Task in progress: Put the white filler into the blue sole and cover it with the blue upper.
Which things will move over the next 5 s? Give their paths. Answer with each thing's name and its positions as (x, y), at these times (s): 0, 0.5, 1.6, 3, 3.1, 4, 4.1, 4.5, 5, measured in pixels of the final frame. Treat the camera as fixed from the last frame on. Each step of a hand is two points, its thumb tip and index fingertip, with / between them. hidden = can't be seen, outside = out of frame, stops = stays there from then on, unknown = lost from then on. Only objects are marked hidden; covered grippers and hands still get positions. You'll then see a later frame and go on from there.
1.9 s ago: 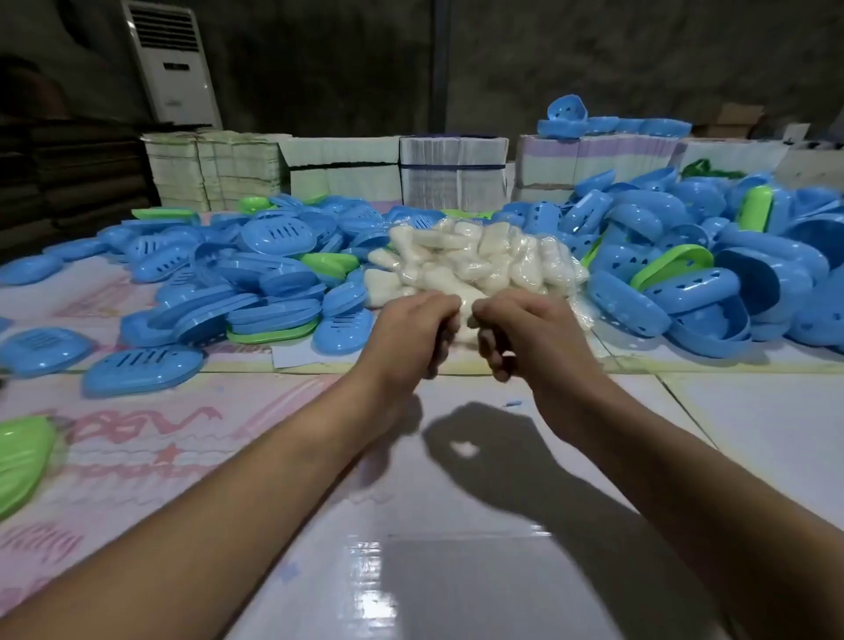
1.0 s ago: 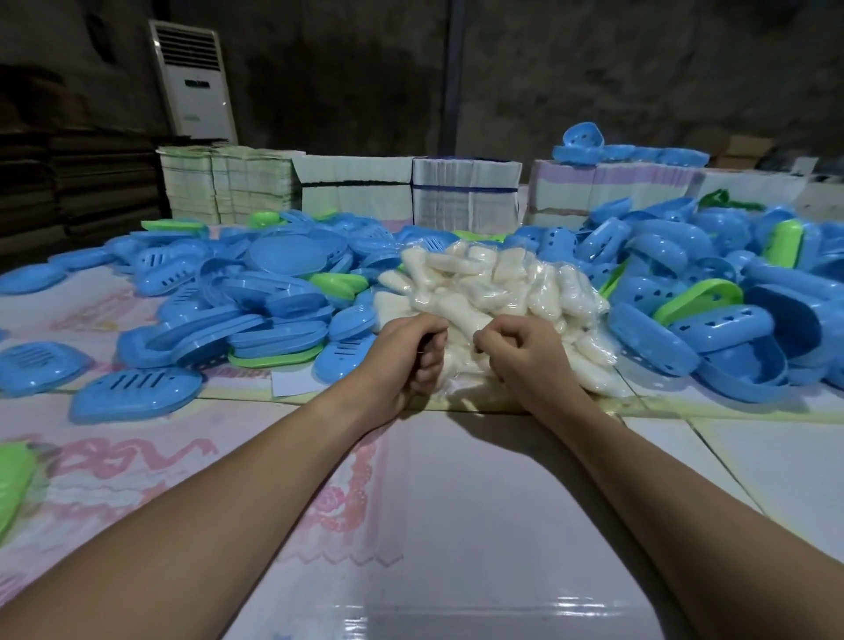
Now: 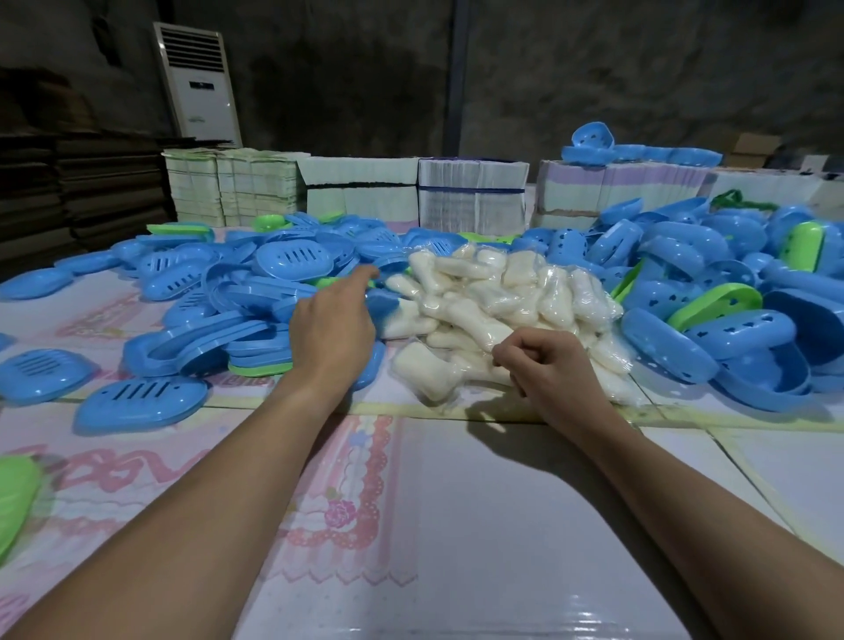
blue slotted sole: (377, 307) (499, 428) (490, 407) (504, 425) (505, 425) (507, 424) (505, 425) (491, 427) (450, 370)
white wrapped filler: hidden hidden (510, 372) (496, 402) (496, 402) hidden hidden hidden hidden
blue upper with heart holes: (669, 347) (669, 347) (669, 347) (616, 299) (591, 319) (497, 389) (496, 390) (493, 393) (489, 375)
left hand: (345, 301)/(368, 262) (458, 386)/(485, 381) (485, 436)/(464, 347) (497, 444)/(493, 378) (496, 443)/(492, 369) (489, 436)/(482, 338) (487, 435)/(488, 354) (486, 438)/(492, 358) (473, 409)/(468, 333)
right hand: (501, 354)/(506, 373) (546, 321)/(545, 343) (524, 394)/(523, 364) (623, 318)/(599, 281) (613, 307)/(595, 277) (506, 355)/(481, 346) (488, 382)/(466, 357) (495, 419)/(462, 356) (482, 404)/(476, 325)

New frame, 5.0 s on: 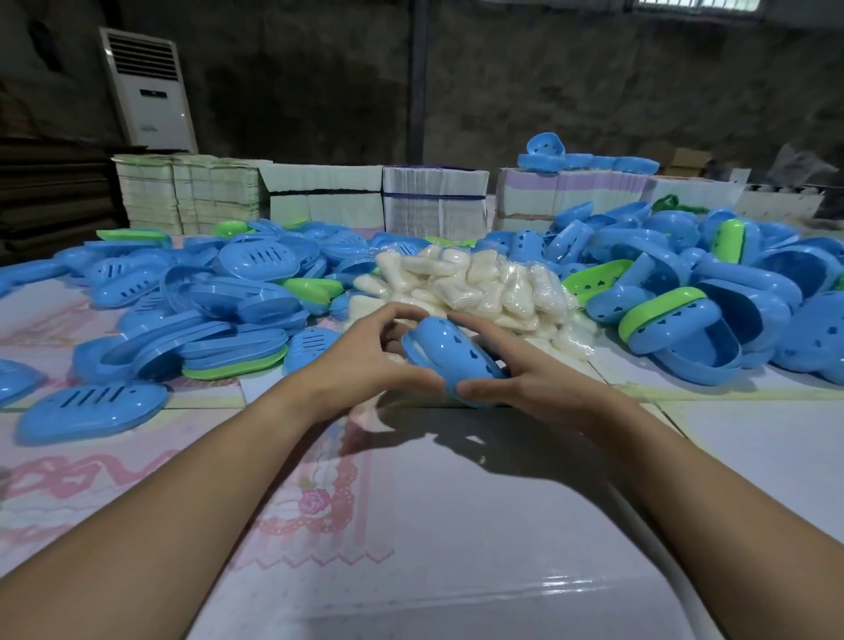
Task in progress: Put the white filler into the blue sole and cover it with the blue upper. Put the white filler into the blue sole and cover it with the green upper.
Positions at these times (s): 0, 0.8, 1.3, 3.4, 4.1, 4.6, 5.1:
blue slotted sole: (419, 354) (445, 355) (445, 358) hidden hidden hidden hidden
blue upper with heart holes: (456, 356) (465, 354) (464, 359) outside stops
left hand: (443, 392)/(435, 322) (459, 364)/(467, 314) (455, 366)/(461, 326) (454, 399)/(470, 379) (410, 358)/(429, 369) (342, 317)/(353, 302) (309, 300)/(325, 277)
right hand: (451, 388)/(443, 314) (461, 379)/(453, 316) (457, 379)/(451, 322) (782, 362)/(805, 345) (438, 345)/(425, 335) (428, 350)/(410, 341) (439, 345)/(420, 339)

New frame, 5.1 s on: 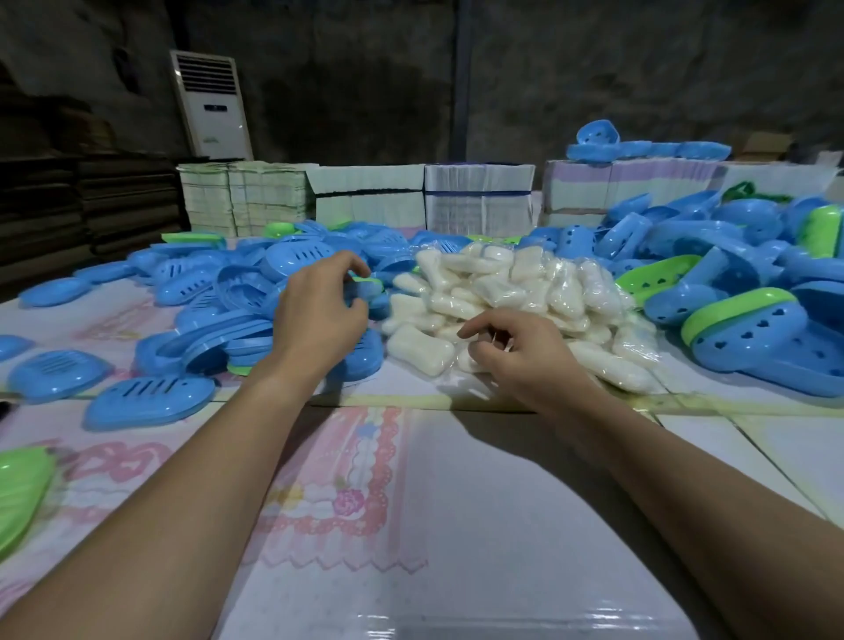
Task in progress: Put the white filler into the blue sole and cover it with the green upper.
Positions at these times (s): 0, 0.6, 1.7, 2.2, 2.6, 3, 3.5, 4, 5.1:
blue slotted sole: (361, 288) (497, 395) (493, 392) (491, 406) (486, 407) (502, 411) (510, 413) (508, 414) (505, 393)
white wrapped filler: hidden hidden (497, 353) (483, 381) (480, 388) (503, 392) (503, 392) (503, 392) hidden
green upper with heart holes: (736, 309) (736, 309) (736, 309) (736, 309) (736, 309) (736, 309) (764, 297) (651, 269) (504, 355)
left hand: (348, 298)/(364, 275) (481, 419)/(498, 395) (475, 418)/(474, 343) (476, 422)/(465, 374) (475, 423)/(468, 382) (487, 426)/(489, 378) (491, 428)/(499, 377) (492, 427)/(498, 379) (473, 394)/(463, 332)
right hand: (480, 346)/(459, 339) (503, 316)/(510, 264) (513, 349)/(512, 330) (499, 385)/(492, 360) (497, 388)/(493, 374) (576, 297)/(564, 286) (652, 318)/(662, 286) (643, 285)/(618, 244) (511, 386)/(475, 322)

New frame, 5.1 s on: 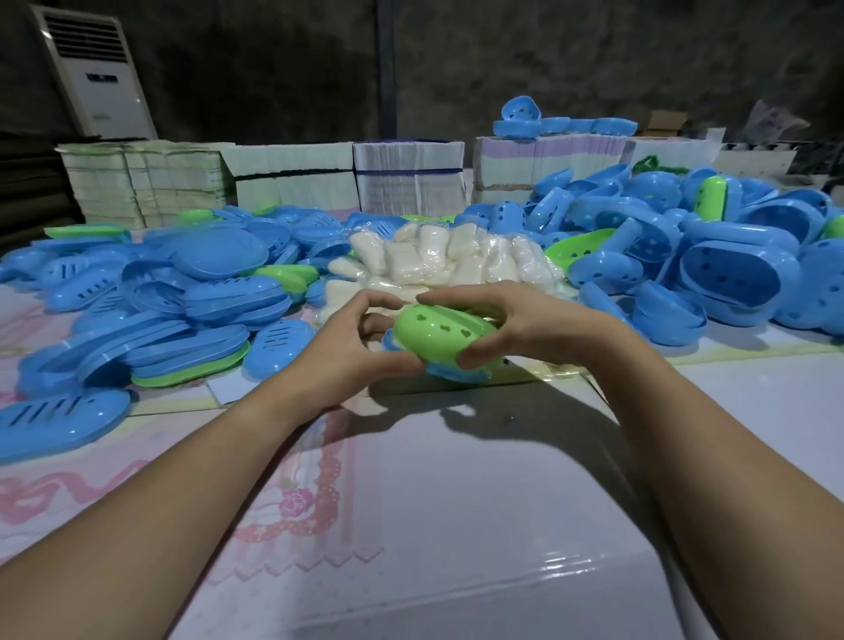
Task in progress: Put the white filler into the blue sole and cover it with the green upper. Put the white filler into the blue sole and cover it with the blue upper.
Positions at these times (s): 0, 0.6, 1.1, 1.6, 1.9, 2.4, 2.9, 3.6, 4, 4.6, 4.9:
blue slotted sole: (448, 369) (422, 343) (411, 323) (410, 327) (411, 332) (412, 329) (414, 333) (393, 328) hidden hidden hidden
green upper with heart holes: (443, 333) (439, 321) (433, 313) (425, 311) (423, 315) (429, 315) (429, 319) (419, 305) (565, 307) outside outside
left hand: (417, 375)/(403, 313) (412, 330)/(388, 296) (394, 299)/(380, 280) (400, 293)/(398, 278) (400, 295)/(400, 281) (408, 291)/(404, 280) (405, 292)/(409, 284) (412, 291)/(416, 283) (400, 275)/(413, 280) (410, 302)/(435, 312) (412, 309)/(432, 313)
right hand: (453, 363)/(413, 302) (432, 335)/(419, 275) (435, 323)/(420, 270) (426, 317)/(416, 269) (426, 321)/(417, 271) (417, 321)/(418, 278) (421, 322)/(417, 283) (397, 342)/(413, 260) (539, 341)/(549, 266) (822, 357)/outside outside

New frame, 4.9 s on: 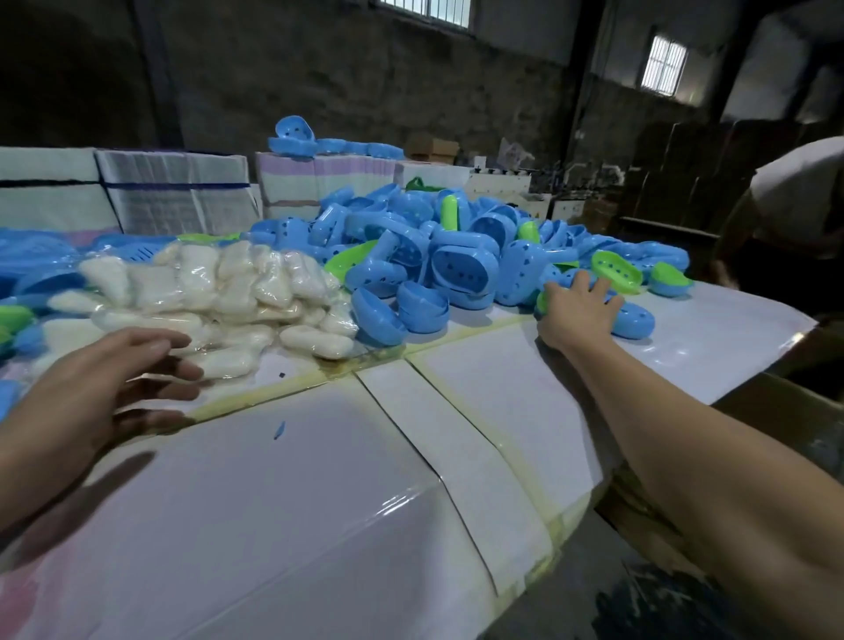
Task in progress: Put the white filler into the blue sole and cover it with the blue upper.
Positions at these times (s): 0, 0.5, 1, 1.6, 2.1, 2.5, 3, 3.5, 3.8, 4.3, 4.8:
blue slotted sole: hidden hidden hidden hidden outside outside (115, 415) (155, 414) (161, 419) (200, 404) (192, 406)
white wrapped filler: hidden hidden hidden hidden hidden hidden (194, 366) (150, 372) (154, 402) (188, 390) (188, 390)
blue upper with heart holes: (377, 318) (377, 318) (377, 318) (377, 318) (377, 318) (377, 318) (377, 318) (377, 318) (377, 318) (377, 318) (400, 327)
left hand: (150, 339)/(183, 340) (175, 351)/(196, 359) (125, 341)/(139, 349) outside outside (14, 337)/outside (88, 387)/(61, 420) (137, 451)/(124, 395) (149, 444)/(128, 393) (195, 427)/(166, 375) (190, 426)/(172, 372)
right hand: (553, 320)/(554, 297) (366, 261)/(366, 250) (162, 338)/(136, 337) (174, 344)/(147, 343) (177, 339)/(150, 339) (188, 383)/(163, 335) (205, 365)/(190, 336) (163, 389)/(137, 361) (188, 376)/(172, 363) (304, 295)/(304, 282) (337, 306)/(330, 292)

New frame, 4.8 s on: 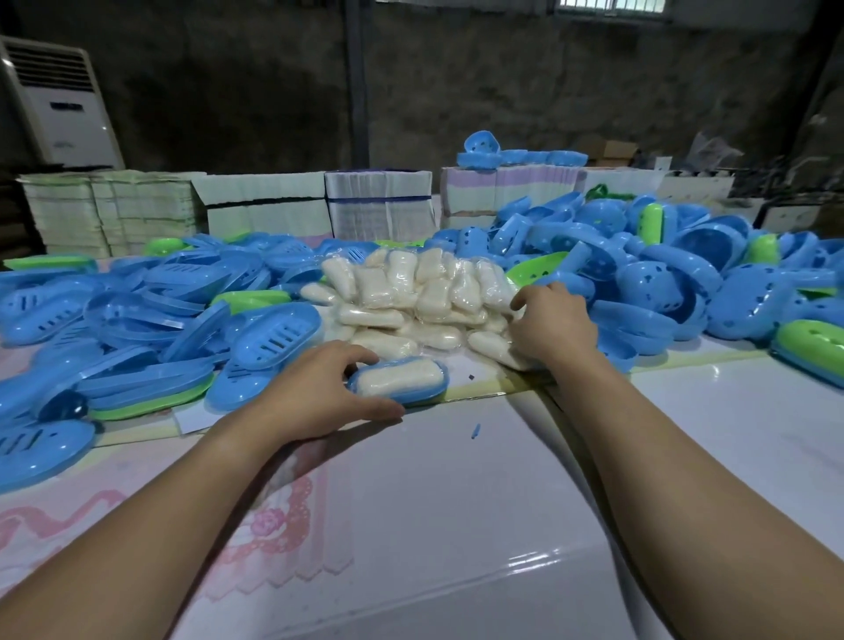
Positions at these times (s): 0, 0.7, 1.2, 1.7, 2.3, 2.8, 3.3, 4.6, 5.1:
blue slotted sole: (402, 392) (402, 391) (401, 392) (360, 346) (374, 349) (377, 354) (380, 339) hidden hidden
blue upper with heart holes: (612, 348) (429, 307) (395, 366) (389, 351) (389, 353) (385, 359) (396, 356) outside outside
left hand: (406, 410)/(385, 360) (406, 410)/(384, 364) (394, 408)/(367, 363) (389, 375)/(379, 330) (391, 350)/(393, 324) (392, 334)/(400, 327) (397, 324)/(403, 312) (391, 332)/(416, 348) (374, 364)/(398, 369)
right hand: (523, 317)/(516, 302) (472, 315)/(460, 246) (421, 366)/(402, 333) (401, 384)/(384, 308) (395, 364)/(389, 319) (391, 355)/(383, 312) (386, 368)/(383, 306) (756, 335)/(751, 304) (457, 298)/(442, 293)

